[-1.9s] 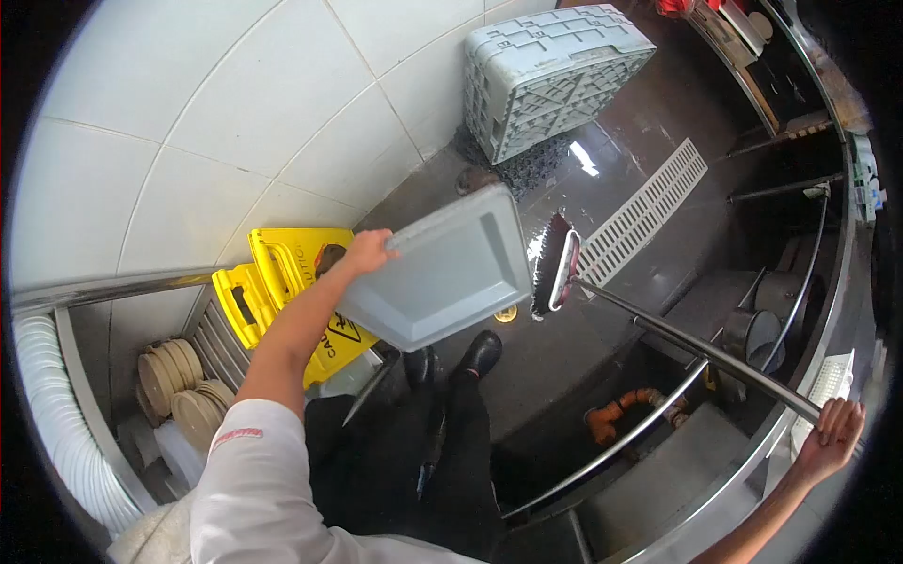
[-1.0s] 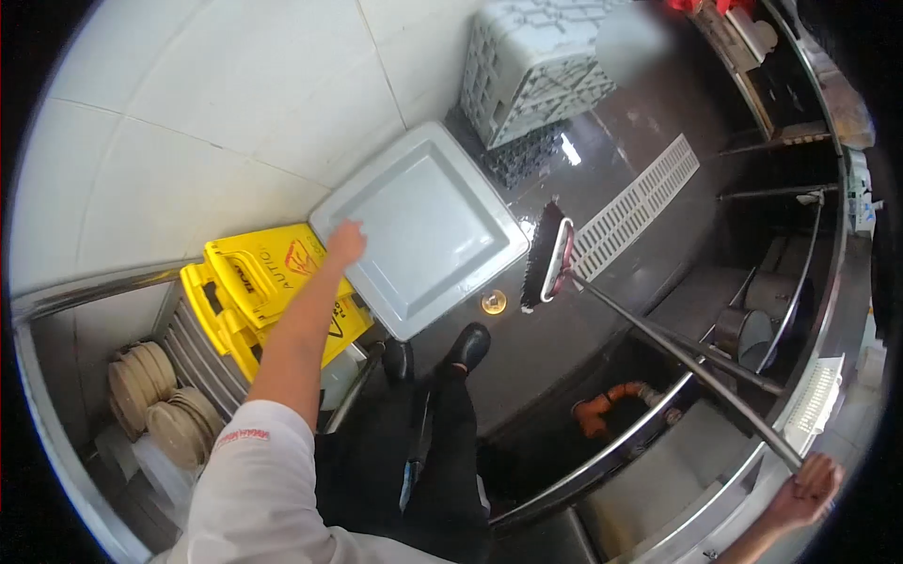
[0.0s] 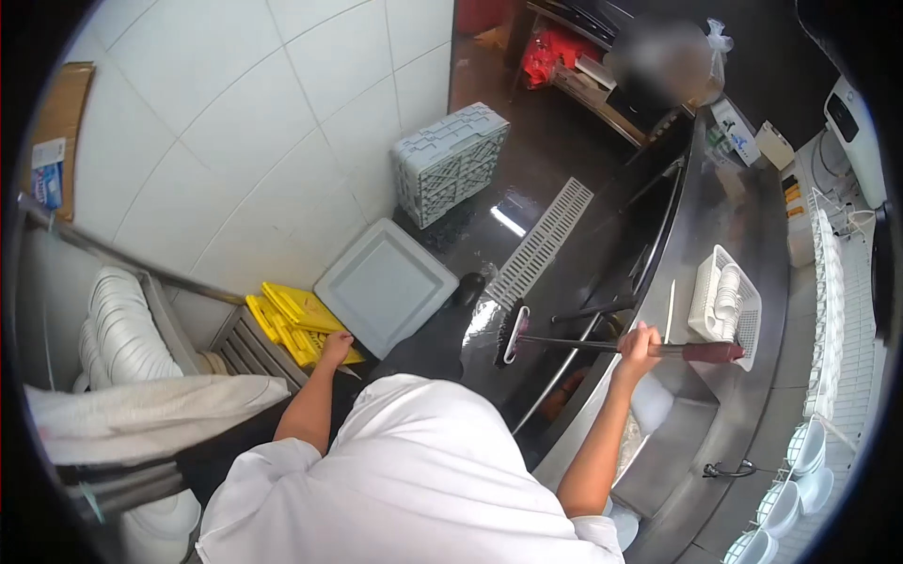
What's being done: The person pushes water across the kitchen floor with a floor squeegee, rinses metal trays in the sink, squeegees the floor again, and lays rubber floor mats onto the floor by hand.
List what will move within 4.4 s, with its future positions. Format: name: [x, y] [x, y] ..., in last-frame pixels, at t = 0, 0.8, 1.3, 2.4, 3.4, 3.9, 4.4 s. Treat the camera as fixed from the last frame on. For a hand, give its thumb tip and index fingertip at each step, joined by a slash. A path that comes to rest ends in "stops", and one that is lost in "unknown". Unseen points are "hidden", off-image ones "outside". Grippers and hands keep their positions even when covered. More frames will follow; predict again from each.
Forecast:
long-handled floor squeegee brush: [607, 345] [622, 397] [557, 263] [462, 197] [568, 267] [587, 270] [602, 265]
left hand: [350, 337]/[349, 336] [452, 305]/[452, 299] [539, 274]/[535, 258] [435, 223]/[434, 224] [532, 276]/[527, 276] [540, 273]/[539, 274] [556, 266]/[544, 267]
right hand: [646, 320]/[640, 343] [697, 408]/[676, 428] [632, 247]/[625, 278] [444, 145]/[460, 165] [608, 219]/[604, 243] [628, 223]/[621, 237] [670, 231]/[661, 246]

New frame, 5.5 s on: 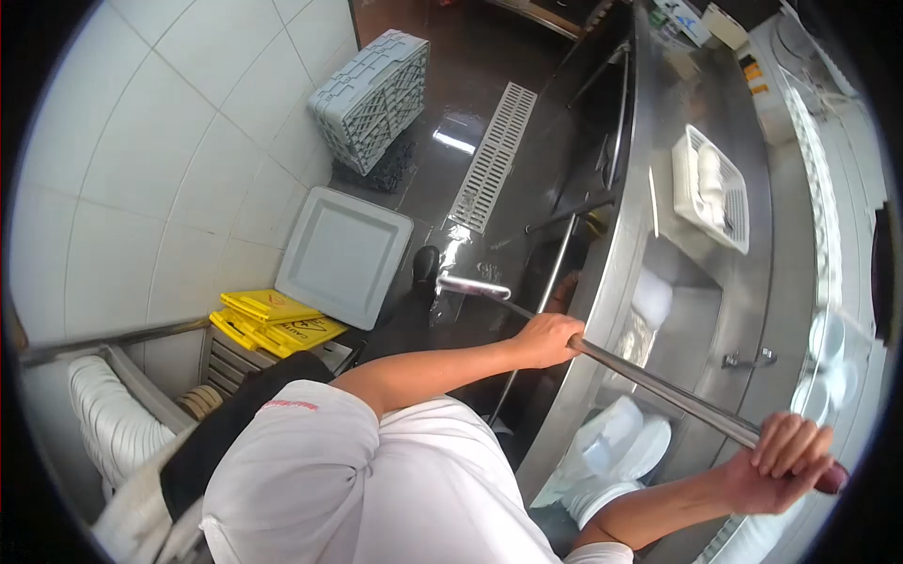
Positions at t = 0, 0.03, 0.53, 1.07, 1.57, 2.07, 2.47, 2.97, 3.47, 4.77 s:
long-handled floor squeegee brush: [642, 378] [640, 397] [532, 397] [550, 456] [535, 391] [563, 440] [551, 277] [557, 265] [584, 141] [478, 9]
left hand: [582, 344]/[572, 339] [576, 355]/[567, 351] [489, 366]/[489, 362] [504, 393]/[487, 392] [497, 336]/[488, 335] [526, 403]/[527, 397] [519, 268]/[516, 263] [515, 267]/[514, 264] [535, 150]/[526, 145] [355, 63]/[341, 62]
right hand: [823, 456]/[798, 469] [808, 469]/[784, 481] [600, 446]/[600, 459] [622, 525]/[617, 535] [599, 455]/[596, 465] [653, 515]/[640, 523] [613, 260]/[609, 293] [650, 217]/[652, 258] [677, 126]/[679, 151] outside

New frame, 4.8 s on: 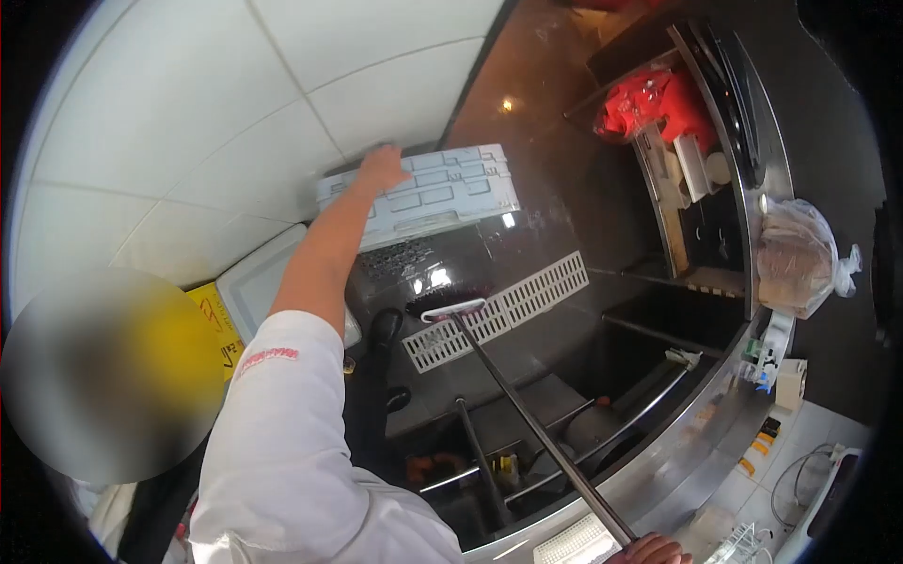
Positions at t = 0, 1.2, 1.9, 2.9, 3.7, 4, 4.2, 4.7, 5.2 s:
long-handled floor squeegee brush: [536, 430] [477, 507] [450, 513] hidden outside outside outside [442, 563] outside
gray plastic glass rack: [420, 197] [353, 320] [270, 325] hidden [275, 341] stops
left hand: [409, 177]/[397, 154] [329, 355]/[322, 327] [267, 396]/[265, 382] unknown
right hand: [683, 557]/outside outside outside unknown

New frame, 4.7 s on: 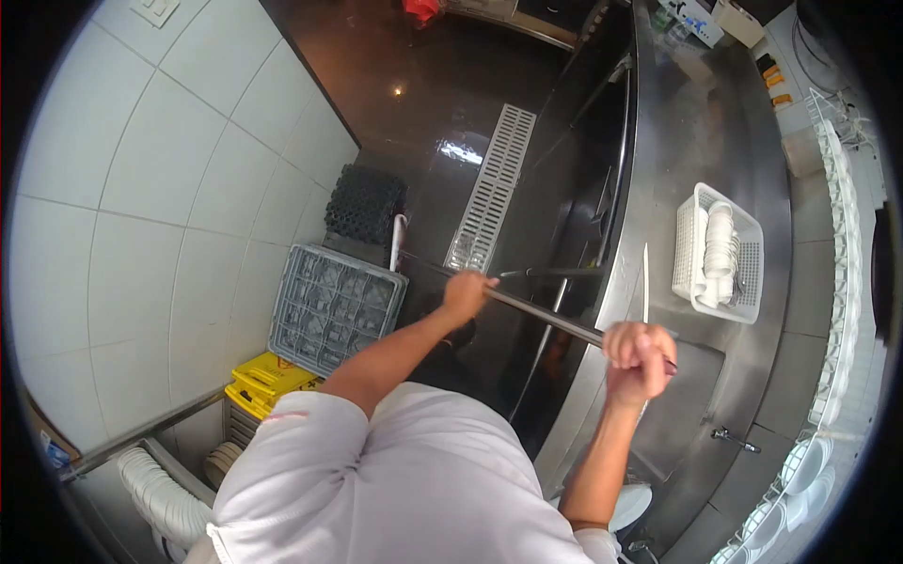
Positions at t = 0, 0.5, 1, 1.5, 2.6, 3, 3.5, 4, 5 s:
long-handled floor squeegee brush: [536, 310] [591, 338] [557, 311] [514, 164] outside outside [524, 7] outside outside
thin white stick: [646, 282] [646, 282] [646, 282] [646, 282] [646, 282] [646, 282] [646, 282] [647, 272] [658, 46]
left hand: [496, 282]/[486, 288] [549, 309]/[525, 310] [534, 288]/[519, 292] [465, 154]/[463, 152] [525, 90]/[528, 84] [521, 50]/[519, 35] [543, 33]/[542, 39] [512, 2]/[511, 7] outside
right hand: [640, 340]/[637, 364] [733, 415]/[735, 414] [633, 383]/[651, 393] [675, 156]/[664, 208] outside outside [658, 250]/[665, 250] [648, 288]/[649, 290] [665, 54]/[667, 52]

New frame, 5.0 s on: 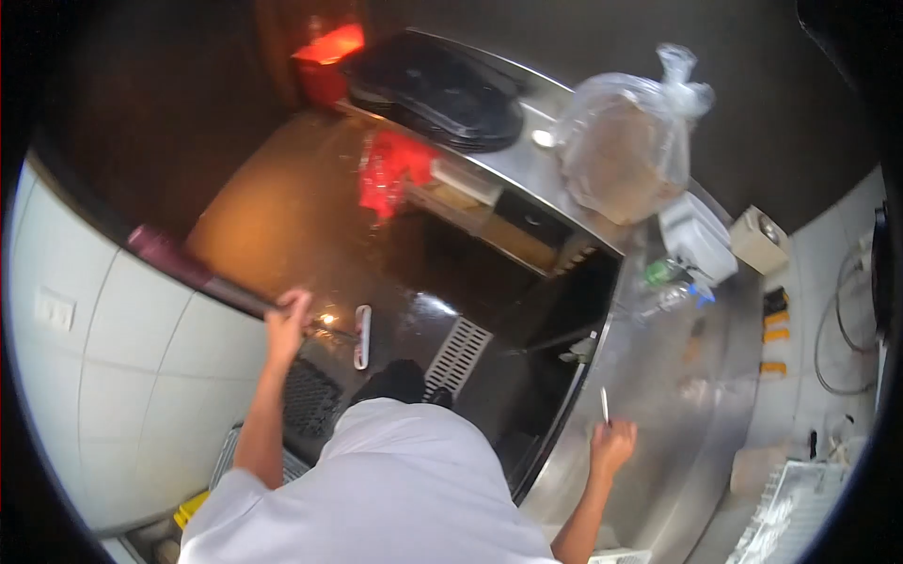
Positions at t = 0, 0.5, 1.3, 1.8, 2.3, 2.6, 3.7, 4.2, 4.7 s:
long-handled floor squeegee brush: [254, 303] [255, 307] [226, 516] hidden hidden hidden hidden hidden hidden
thin white stick: [605, 406] [620, 249] hidden hidden hidden hidden hidden hidden hidden
left hand: [304, 296]/[306, 300] [273, 325]/[278, 325] [240, 434]/[250, 428] outside outside outside outside unknown
right hand: [604, 427]/[609, 425] [626, 265]/[632, 263] [396, 275]/[393, 273] [326, 429]/[322, 426] outside outside outside unknown

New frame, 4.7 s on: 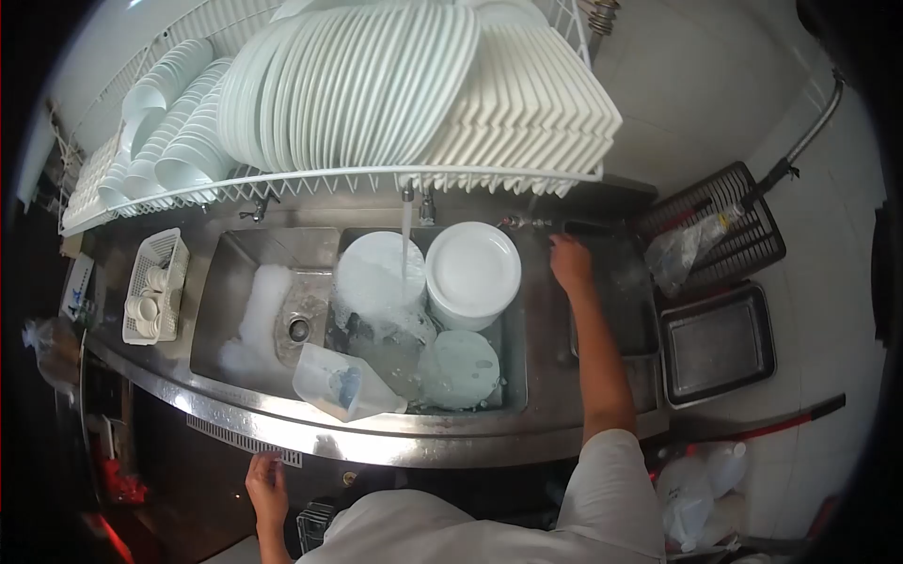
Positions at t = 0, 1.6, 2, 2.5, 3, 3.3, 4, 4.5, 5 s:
dark rectangular metal tray: [611, 289] [611, 289] [611, 289] [611, 289] [611, 289] [611, 289] [590, 291] [580, 311] [569, 317]
left hand: [277, 467]/[278, 459] [275, 459]/[275, 453] [266, 426]/[264, 414] [264, 450]/[263, 441] [329, 500]/[325, 493] [363, 514]/[360, 508] [507, 421]/[505, 413] [539, 334]/[518, 329] [514, 347]/[506, 341]
right hand: [556, 248]/[554, 241] [575, 269]/[585, 264] [550, 318]/[562, 311] [467, 333]/[478, 316] [557, 329]/[565, 311] [607, 326]/[611, 319] [639, 312]/[645, 314] [592, 351]/[602, 346] [648, 309]/[646, 309]

